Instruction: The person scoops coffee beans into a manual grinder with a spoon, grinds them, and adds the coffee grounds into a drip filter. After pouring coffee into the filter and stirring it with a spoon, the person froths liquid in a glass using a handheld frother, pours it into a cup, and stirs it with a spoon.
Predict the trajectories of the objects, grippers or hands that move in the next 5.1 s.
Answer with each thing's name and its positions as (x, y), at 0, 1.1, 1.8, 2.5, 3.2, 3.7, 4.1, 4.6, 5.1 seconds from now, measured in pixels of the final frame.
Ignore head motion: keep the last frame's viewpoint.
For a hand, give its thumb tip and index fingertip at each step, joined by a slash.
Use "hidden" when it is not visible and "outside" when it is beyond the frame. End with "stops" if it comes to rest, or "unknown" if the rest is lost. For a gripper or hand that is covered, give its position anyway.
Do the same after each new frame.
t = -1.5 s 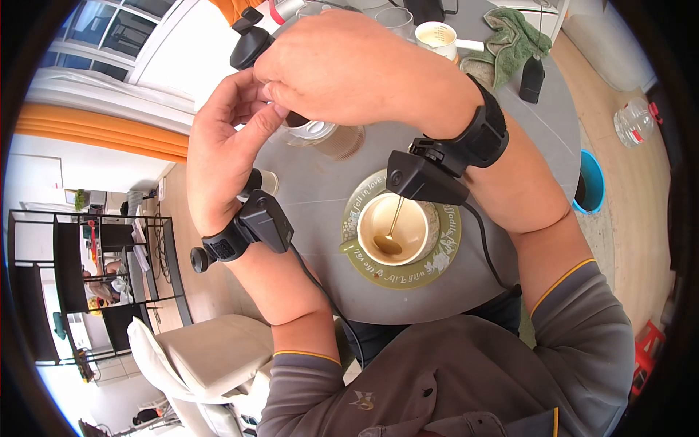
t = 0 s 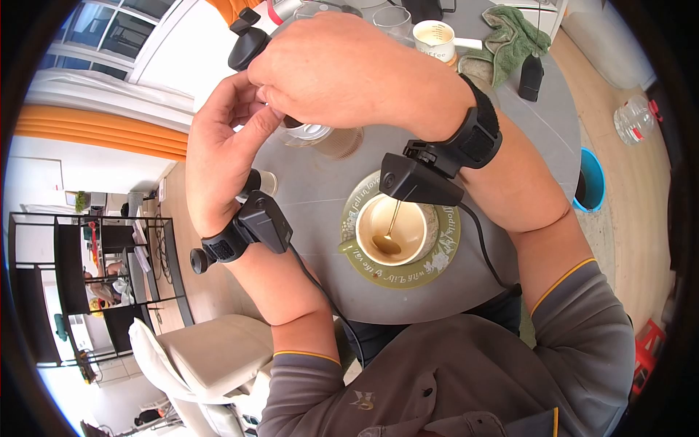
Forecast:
right hand: (284, 90)/(286, 86) (284, 97)/(283, 91) (298, 95)/(299, 87) (295, 93)/(298, 87) (295, 96)/(298, 87) stops

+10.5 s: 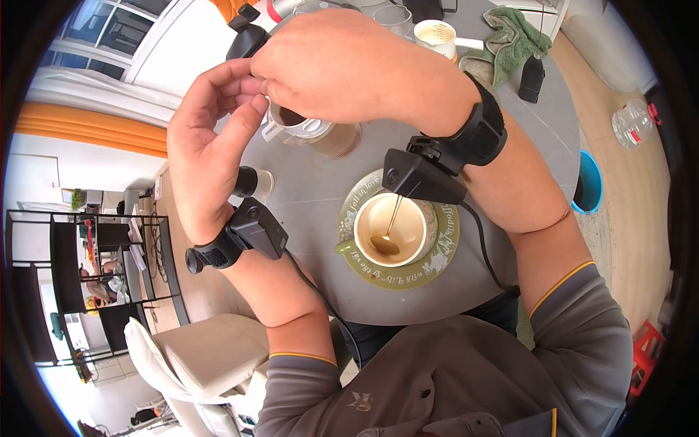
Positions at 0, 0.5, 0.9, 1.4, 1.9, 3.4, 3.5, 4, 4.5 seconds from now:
silver metal spoon: hidden hidden hidden hidden (279, 85) (267, 95) (263, 97) (269, 95) (267, 93)
left hand: (262, 99)/(251, 66) (266, 97)/(251, 65) (267, 96)/(252, 65) (256, 91)/(240, 60) (188, 82)/(172, 67) (154, 100)/(152, 89) (155, 101)/(154, 89) (165, 97)/(168, 85) (179, 91)/(178, 76)
right hand: (289, 91)/(290, 87) (291, 86)/(293, 81) (282, 86)/(293, 81) (283, 72)/(299, 69) (268, 63)/(295, 56) (254, 81)/(272, 77) (253, 78)/(271, 73) (253, 79)/(271, 74) (251, 73)/(269, 70)

